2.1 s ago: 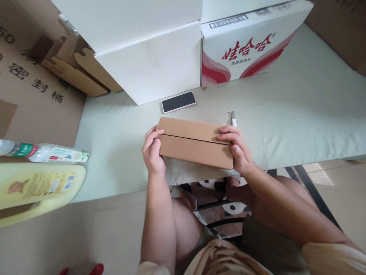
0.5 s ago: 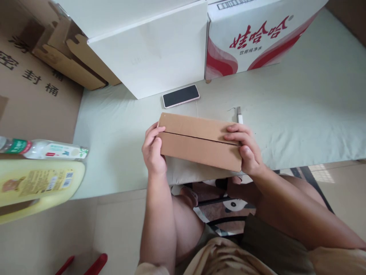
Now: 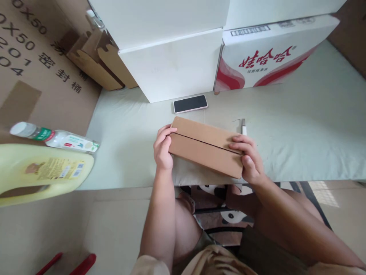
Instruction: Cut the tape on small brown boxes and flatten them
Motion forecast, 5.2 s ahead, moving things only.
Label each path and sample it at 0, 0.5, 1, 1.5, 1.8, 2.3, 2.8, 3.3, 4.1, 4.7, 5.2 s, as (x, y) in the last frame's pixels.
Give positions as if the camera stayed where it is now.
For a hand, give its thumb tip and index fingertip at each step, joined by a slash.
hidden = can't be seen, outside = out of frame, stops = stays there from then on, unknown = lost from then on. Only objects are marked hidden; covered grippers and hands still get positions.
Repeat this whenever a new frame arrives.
small brown cardboard box: (206, 147) (191, 142) (208, 117) (213, 121) (220, 118) (204, 129) stops
white utility knife: (244, 131) (244, 131) (244, 131) (244, 131) (244, 131) (256, 134) (248, 146) (250, 148) (249, 147) (247, 147) (243, 147)
left hand: (168, 138)/(176, 131) (152, 135)/(156, 127) (170, 128)/(172, 125) (187, 129)/(184, 132) (196, 129)/(189, 130) (183, 137)/(176, 140) (177, 135)/(172, 141) stops
right hand: (245, 157)/(229, 148) (229, 154)/(228, 134) (230, 154)/(224, 134) (238, 148)/(238, 127) (239, 149)/(242, 127) (247, 143)/(241, 137) (242, 147)/(239, 144) (243, 148)/(232, 148) (241, 147)/(234, 153) (240, 148)/(236, 153) (238, 149)/(234, 153)

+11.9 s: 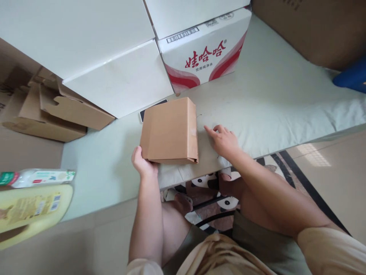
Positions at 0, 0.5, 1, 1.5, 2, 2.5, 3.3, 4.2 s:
right hand: (217, 139)/(204, 127) (202, 144)/(196, 141) (199, 143)/(198, 141) (203, 140)/(200, 136) (202, 140)/(199, 137) (201, 141)/(200, 139) (201, 141)/(201, 142) (201, 141)/(202, 143)

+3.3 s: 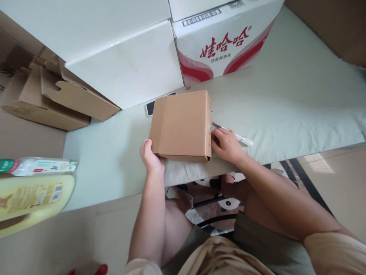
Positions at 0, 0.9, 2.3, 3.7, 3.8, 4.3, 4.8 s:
left hand: (150, 139)/(149, 149) (151, 139)/(150, 149) (151, 139)/(150, 149) (147, 138)/(151, 145) (146, 139)/(149, 147) (154, 139)/(155, 142) (155, 140)/(157, 142)
right hand: (211, 140)/(211, 141) (211, 140)/(211, 142) (211, 140)/(212, 143) (208, 148)/(204, 136) (205, 152)/(202, 132) (209, 144)/(208, 132) (209, 143)/(209, 128)

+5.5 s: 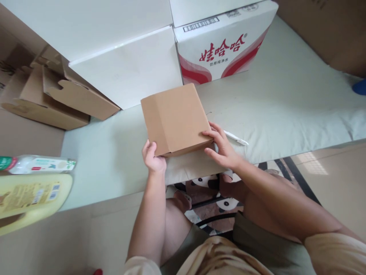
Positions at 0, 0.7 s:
left hand: (154, 142)/(156, 141) (151, 142)/(151, 149)

